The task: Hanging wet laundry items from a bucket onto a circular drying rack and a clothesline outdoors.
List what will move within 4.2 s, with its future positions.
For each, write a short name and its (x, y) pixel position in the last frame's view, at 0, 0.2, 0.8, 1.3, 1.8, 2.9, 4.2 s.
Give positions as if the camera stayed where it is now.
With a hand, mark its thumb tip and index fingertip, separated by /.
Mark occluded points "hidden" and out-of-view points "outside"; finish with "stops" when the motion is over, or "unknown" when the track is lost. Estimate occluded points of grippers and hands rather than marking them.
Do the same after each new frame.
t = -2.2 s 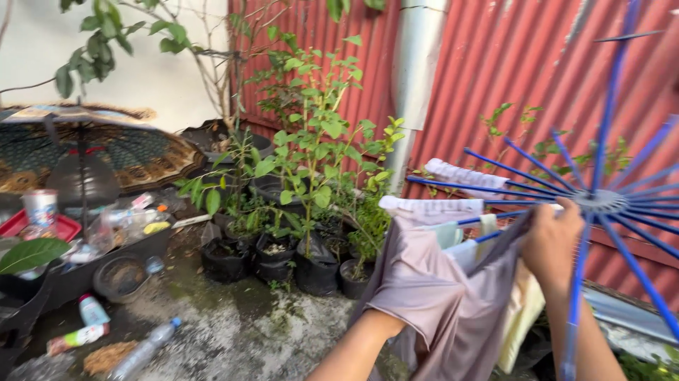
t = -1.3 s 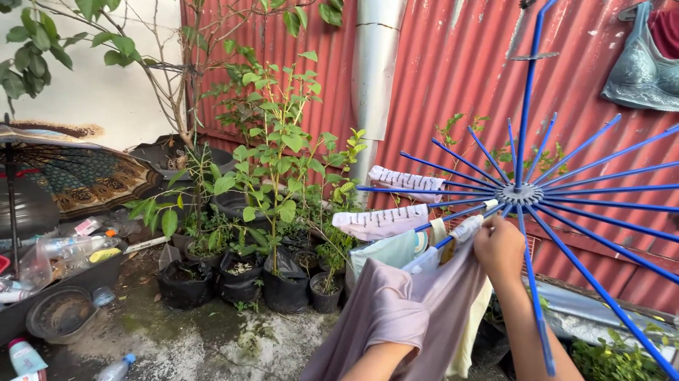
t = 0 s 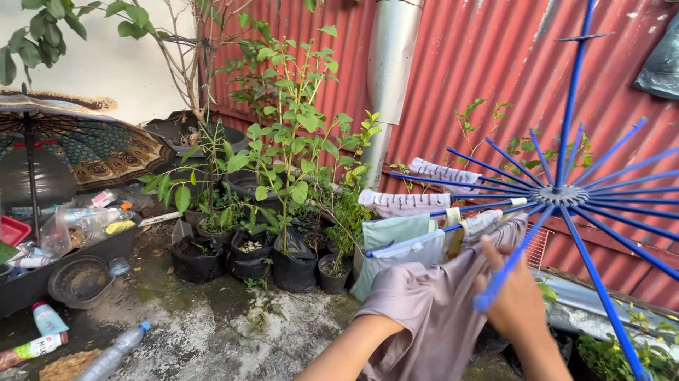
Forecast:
mauve garment: (440, 312) (428, 316) (462, 305) (453, 308) (433, 315) (446, 305) (410, 329)
blue circular drying rack: (559, 196) (559, 196) (531, 191) (540, 196) (557, 201) (563, 205) hidden
left hand: (428, 284)/(433, 276) (429, 282)/(432, 273) (412, 276)/(409, 270) (404, 264)/(400, 257) (405, 271)/(399, 238) (364, 259)/(362, 259) outside
right hand: (477, 275)/(479, 241) (448, 276)/(434, 258) (497, 213)/(488, 198) (429, 265)/(416, 247) (439, 277)/(443, 233) (569, 221)/(568, 225) outside

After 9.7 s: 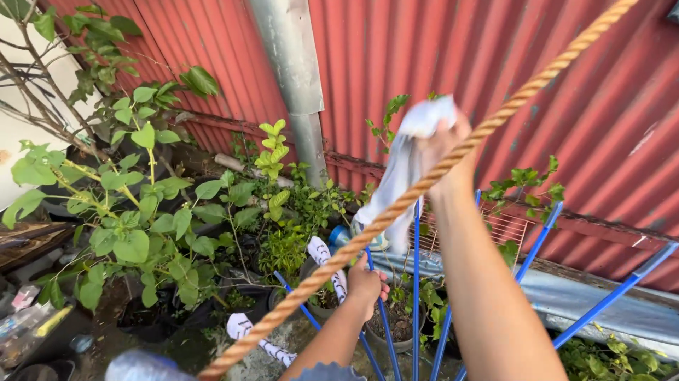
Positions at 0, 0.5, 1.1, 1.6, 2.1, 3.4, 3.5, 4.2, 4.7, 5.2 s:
white printed garment: (403, 175) (392, 215) (393, 241) (398, 227) (377, 222) (389, 292) (392, 294) (412, 332) (393, 314) (390, 305)
blue circular drying rack: (408, 355) (419, 358) (427, 357) (420, 358) (420, 358) (462, 345) stops
left hand: (376, 272)/(368, 252) (385, 261)/(371, 243) (378, 221)/(371, 204) (397, 229)/(383, 187) (391, 228)/(391, 209) (375, 273)/(366, 255) (379, 275)/(371, 252) (414, 303)/(417, 309) (365, 231)/(362, 223) (377, 230)/(376, 233)
right hand: (442, 121)/(443, 105) (393, 163)/(392, 156) (390, 186)/(390, 185) (389, 172)/(387, 170) (383, 164)/(381, 159) (393, 273)/(387, 265) (395, 275)/(391, 267) (400, 291)/(417, 292) (391, 271)/(399, 272) (393, 279)/(403, 276)

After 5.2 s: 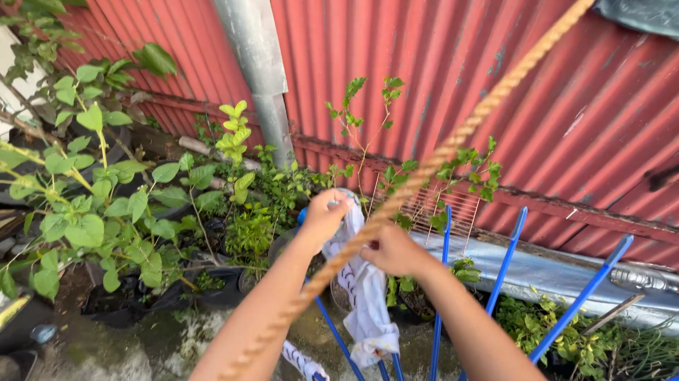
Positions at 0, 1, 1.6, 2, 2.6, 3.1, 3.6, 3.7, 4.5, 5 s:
white printed garment: (363, 280) (367, 293) (362, 290) (375, 280) (364, 304) (353, 298) (361, 288) (359, 290) (349, 301) (346, 289)
blue circular drying rack: (430, 360) (430, 360) (430, 360) (430, 360) (430, 360) (430, 360) (430, 360) (430, 360) outside outside
left hand: (349, 205)/(348, 207) (372, 246)/(371, 223) (348, 196)/(348, 187) (372, 209)/(354, 197) (371, 265)/(362, 258) (358, 249)/(345, 238) (364, 249)/(354, 240) (363, 247)/(353, 240) (350, 230)/(347, 227) (348, 221)/(340, 208)
right hand: (365, 255)/(376, 252) (369, 302)/(384, 296) (397, 374)/(381, 341) outside outside outside/(370, 371) outside outside outside/(357, 358) outside/(364, 370)

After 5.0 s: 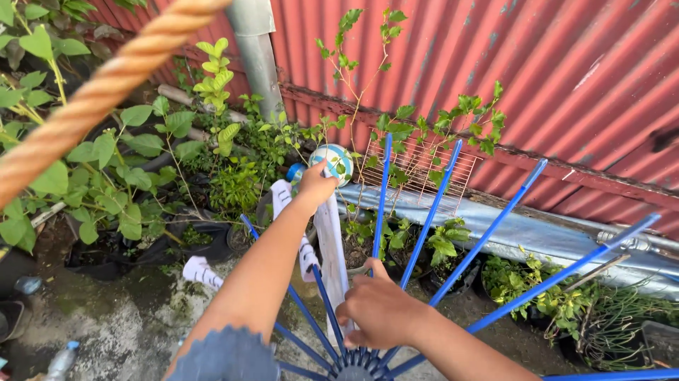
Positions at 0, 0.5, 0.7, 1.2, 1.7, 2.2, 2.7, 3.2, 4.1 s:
white printed garment: (331, 249) (348, 273) (355, 297) outside stops
blue circular drying rack: (359, 368) (361, 376) (364, 368) (375, 375) outside outside stops
left hand: (335, 178)/(328, 165) (323, 205)/(322, 204) (296, 230)/(300, 222) (149, 345)/(167, 323) outside outside outside outside outside
right hand: (354, 348)/(348, 328) (367, 327)/(355, 313) (363, 325)/(343, 311) (361, 346)/(357, 322) outside outside outside outside unknown

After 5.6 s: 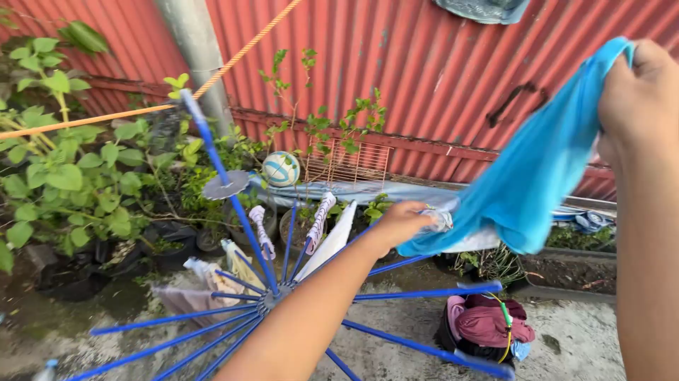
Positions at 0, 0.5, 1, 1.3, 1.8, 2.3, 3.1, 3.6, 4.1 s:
turquoise and white garment: (530, 175) (557, 143) (555, 190) (508, 196) (501, 203) (481, 221) (463, 216) (445, 200) (436, 192)
blue circular drying rack: (276, 302) (276, 302) (276, 302) (276, 302) (276, 302) (276, 302) (276, 302) (278, 293) (285, 277)
left hand: (435, 221)/(426, 210) (442, 201)/(429, 182) (542, 149)/(545, 119) (542, 152)/(561, 122) (507, 197)/(515, 169) (493, 158)/(494, 151) (414, 264)/(415, 240) (376, 227)/(374, 223) (419, 190)/(421, 190)

